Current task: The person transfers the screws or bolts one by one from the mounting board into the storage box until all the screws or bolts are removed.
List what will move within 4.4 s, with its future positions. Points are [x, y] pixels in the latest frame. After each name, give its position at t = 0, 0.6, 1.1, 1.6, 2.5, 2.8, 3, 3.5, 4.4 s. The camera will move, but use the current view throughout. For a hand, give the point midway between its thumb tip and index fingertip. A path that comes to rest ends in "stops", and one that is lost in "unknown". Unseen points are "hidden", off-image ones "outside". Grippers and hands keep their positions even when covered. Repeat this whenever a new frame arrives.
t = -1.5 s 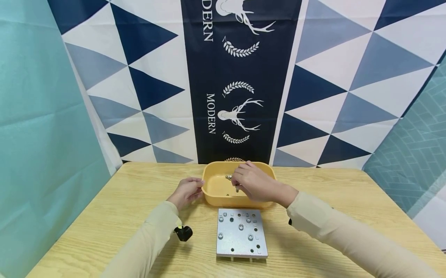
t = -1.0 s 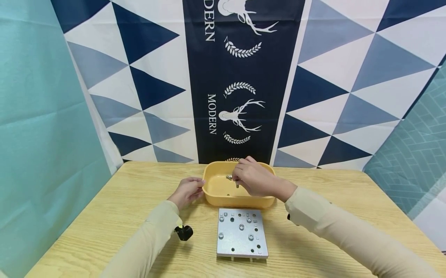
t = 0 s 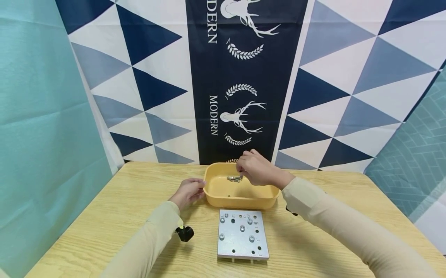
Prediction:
silver bolt: [241, 176] [242, 171] [238, 169] [237, 168] [237, 170] [226, 178] [226, 178] hidden hidden
right hand: [247, 173] [248, 168] [244, 166] [243, 165] [242, 164] [242, 165] [244, 167] [246, 182] [248, 202]

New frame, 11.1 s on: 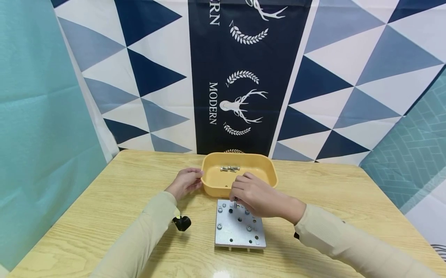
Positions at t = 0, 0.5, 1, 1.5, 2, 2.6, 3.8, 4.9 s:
large silver bolt: [236, 204] [235, 198] [237, 192] [241, 193] [241, 179] [238, 170] [232, 156] [224, 175]
right hand: [241, 200] [242, 194] [242, 188] [244, 182] [247, 168] [246, 158] [240, 150] [244, 170]

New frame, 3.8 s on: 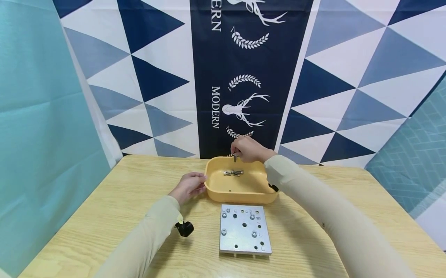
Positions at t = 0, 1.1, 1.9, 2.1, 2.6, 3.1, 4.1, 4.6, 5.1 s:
large silver bolt: [235, 158] [227, 174] stops
right hand: [243, 154] [247, 174] [245, 201] [242, 207] [240, 216] [241, 219] [240, 215] stops

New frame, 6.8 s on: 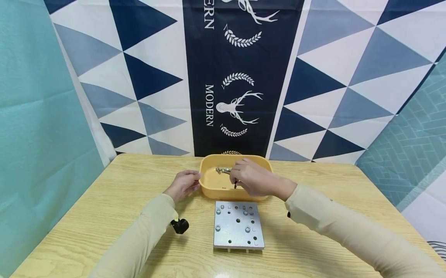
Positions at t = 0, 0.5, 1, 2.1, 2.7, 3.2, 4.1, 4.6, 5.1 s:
black bolt: [236, 185] [238, 177] [233, 168] [226, 179] stops
right hand: [243, 183] [245, 175] [242, 165] [239, 157] [236, 174] [232, 189] [227, 208] stops

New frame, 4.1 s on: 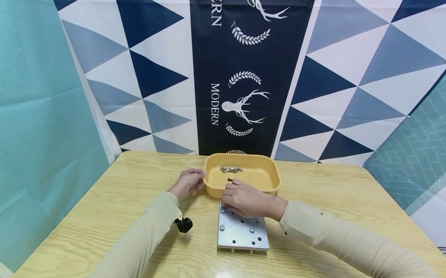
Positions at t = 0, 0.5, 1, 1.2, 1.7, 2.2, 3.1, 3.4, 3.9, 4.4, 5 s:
small silver bolt: [226, 206] [226, 206] [226, 205] [226, 204] [226, 202] [227, 199] [230, 192] [231, 187] [235, 177] [236, 170] [242, 166]
right hand: [232, 208] [232, 208] [231, 205] [231, 203] [232, 202] [234, 199] [237, 189] [239, 183] [242, 173] [243, 167] [249, 161]

